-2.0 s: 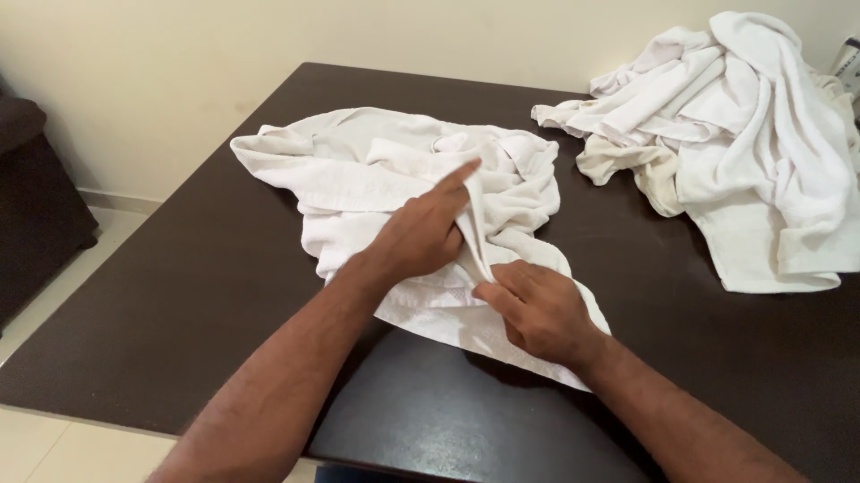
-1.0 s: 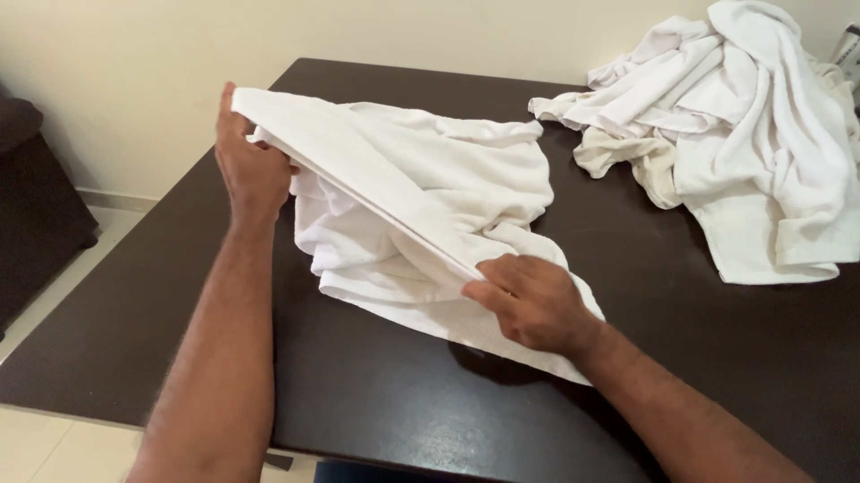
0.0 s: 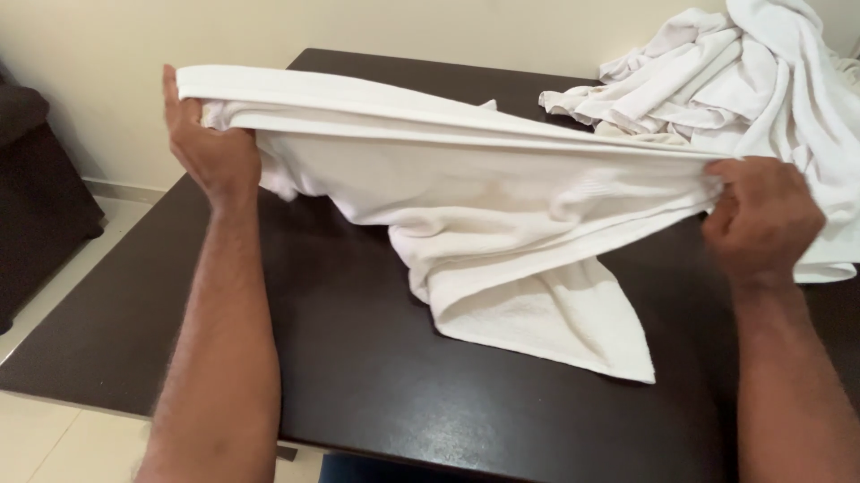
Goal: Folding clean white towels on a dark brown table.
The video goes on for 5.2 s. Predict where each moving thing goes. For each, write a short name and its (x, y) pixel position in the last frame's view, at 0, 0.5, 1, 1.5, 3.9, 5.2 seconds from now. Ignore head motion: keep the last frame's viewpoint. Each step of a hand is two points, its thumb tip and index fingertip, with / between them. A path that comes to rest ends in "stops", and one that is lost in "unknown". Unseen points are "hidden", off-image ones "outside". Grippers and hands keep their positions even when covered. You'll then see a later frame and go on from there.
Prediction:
white towel: (477, 201) (491, 206) (490, 213) (489, 207) (474, 116) (485, 194)
left hand: (235, 108)/(205, 79) (284, 159)/(269, 127) (255, 146)/(267, 109) (245, 146)/(252, 129) (171, 47)/(183, 46) (262, 211)/(245, 245)
right hand: (734, 177)/(716, 185) (757, 200)/(742, 198) (763, 201)/(753, 197) (744, 194)/(735, 193) unknown

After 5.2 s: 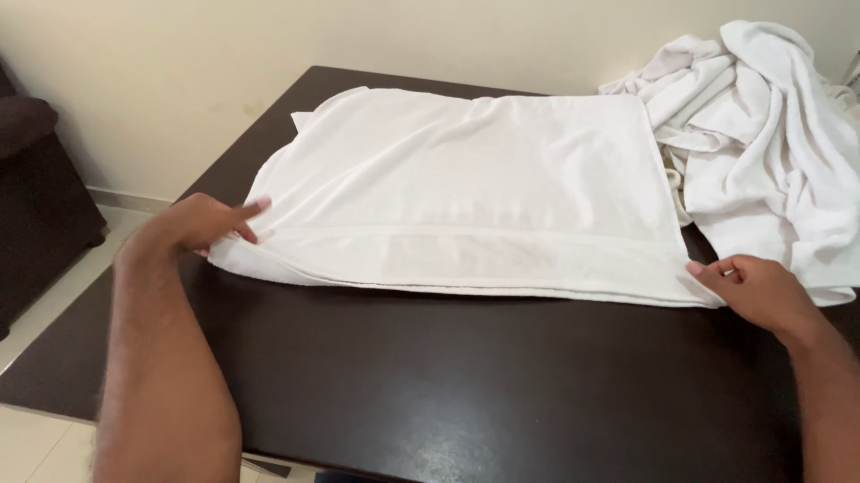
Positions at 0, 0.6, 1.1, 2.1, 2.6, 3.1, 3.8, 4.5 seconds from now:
white towel: (470, 195) (468, 201) (459, 202) (461, 201) (456, 207) (461, 204) (466, 226) (471, 244)
left hand: (265, 208)/(249, 240) (265, 247)/(238, 246) (259, 227)/(239, 232) (238, 227)/(225, 232) (253, 228)/(212, 239) (266, 213)/(237, 205) (278, 187)/(257, 199) (274, 208)/(264, 198)
right hand: (688, 273)/(716, 288) (675, 279)/(703, 286) (679, 279)/(693, 300) (707, 286)/(719, 297) (683, 287)/(712, 300) (661, 251)/(686, 264) (645, 233)/(682, 240) (685, 261)/(722, 259)

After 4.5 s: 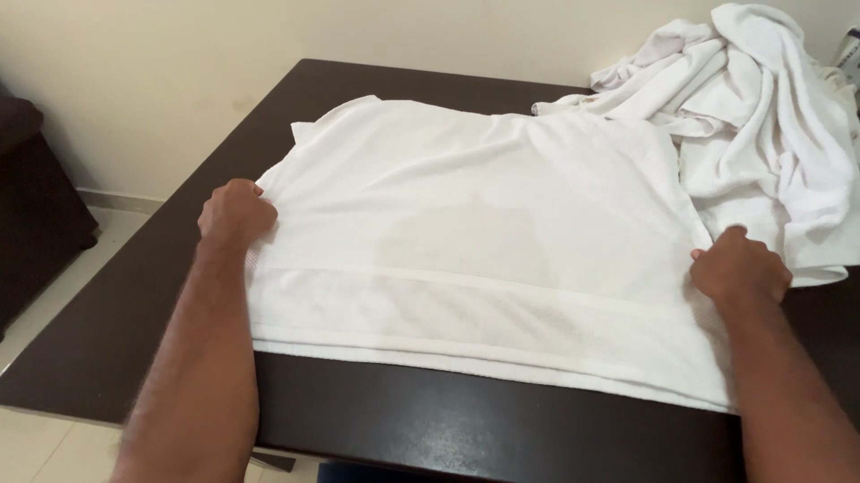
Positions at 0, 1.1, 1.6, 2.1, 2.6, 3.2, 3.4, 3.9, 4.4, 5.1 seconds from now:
white towel: (473, 241) (469, 243) (456, 242) (459, 244) (459, 244) (454, 247) (460, 241) (458, 248) (469, 248) (472, 276)
left hand: (269, 209)/(259, 198) (294, 164)/(262, 169) (298, 132)/(282, 130) (296, 119)/(294, 117) (282, 111)/(279, 116) (293, 136)/(252, 123) (288, 146)/(248, 138) (271, 178)/(236, 198) (266, 267)/(224, 254) (261, 241)/(226, 253)
right hand: (691, 253)/(728, 251) (632, 184)/(666, 194) (644, 176)/(668, 176) (658, 181)/(656, 169) (659, 159)/(674, 168) (633, 172)/(676, 146) (635, 176)/(678, 153) (636, 216)/(690, 225) (666, 295)/(713, 301) (681, 281)/(726, 304)

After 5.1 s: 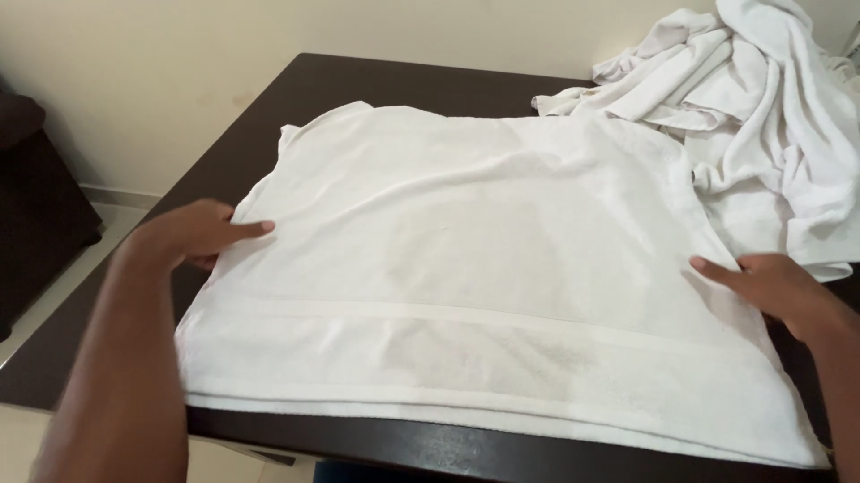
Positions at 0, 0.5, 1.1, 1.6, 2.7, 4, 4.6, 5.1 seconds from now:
white towel: (481, 266) (488, 266) (460, 275) (421, 270) (406, 264) (423, 255) stops
left hand: (274, 230)/(240, 242) (475, 201)/(455, 165) (651, 221)/(630, 211) (564, 147)/(555, 141) (464, 156)/(453, 138) (459, 148)/(458, 151) (455, 123)/(463, 154) (445, 120)/(460, 151)
right hand: (695, 273)/(742, 297) (738, 309)/(731, 282) (646, 356)/(606, 269) (553, 304)/(537, 232) (507, 204)/(510, 164) unknown

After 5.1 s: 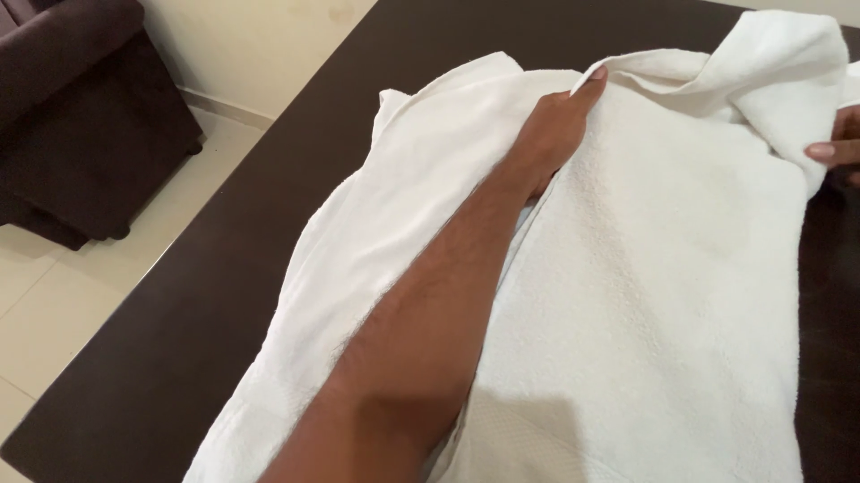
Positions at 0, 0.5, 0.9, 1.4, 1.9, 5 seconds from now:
white towel: (524, 275) (515, 276) (511, 281) (506, 269) (513, 275) (545, 258)
left hand: (601, 74)/(607, 122) (592, 78)/(596, 118) (587, 74)/(592, 111) (570, 69)/(574, 88) (576, 86)/(571, 98) (421, 112)/(394, 89)

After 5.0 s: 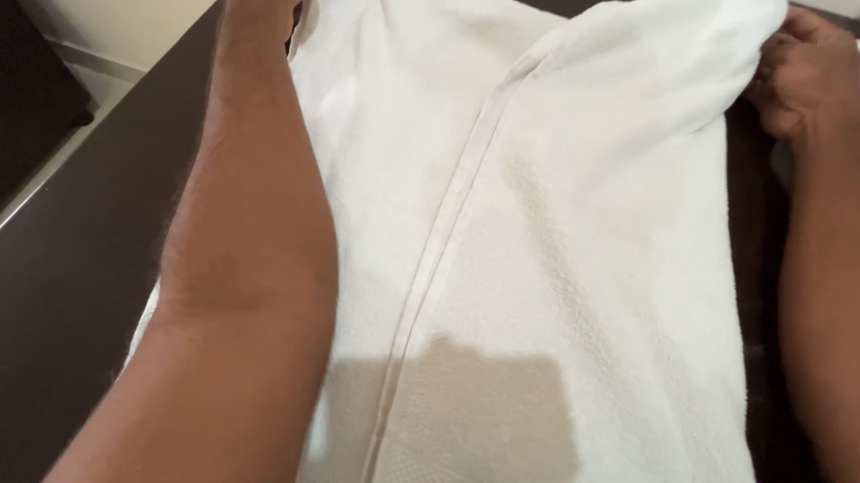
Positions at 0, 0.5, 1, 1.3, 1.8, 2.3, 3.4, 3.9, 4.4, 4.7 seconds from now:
white towel: (470, 235) (450, 220) (432, 207) (425, 225) (428, 271) (459, 281) (499, 278) (497, 284) (507, 316) (543, 346)

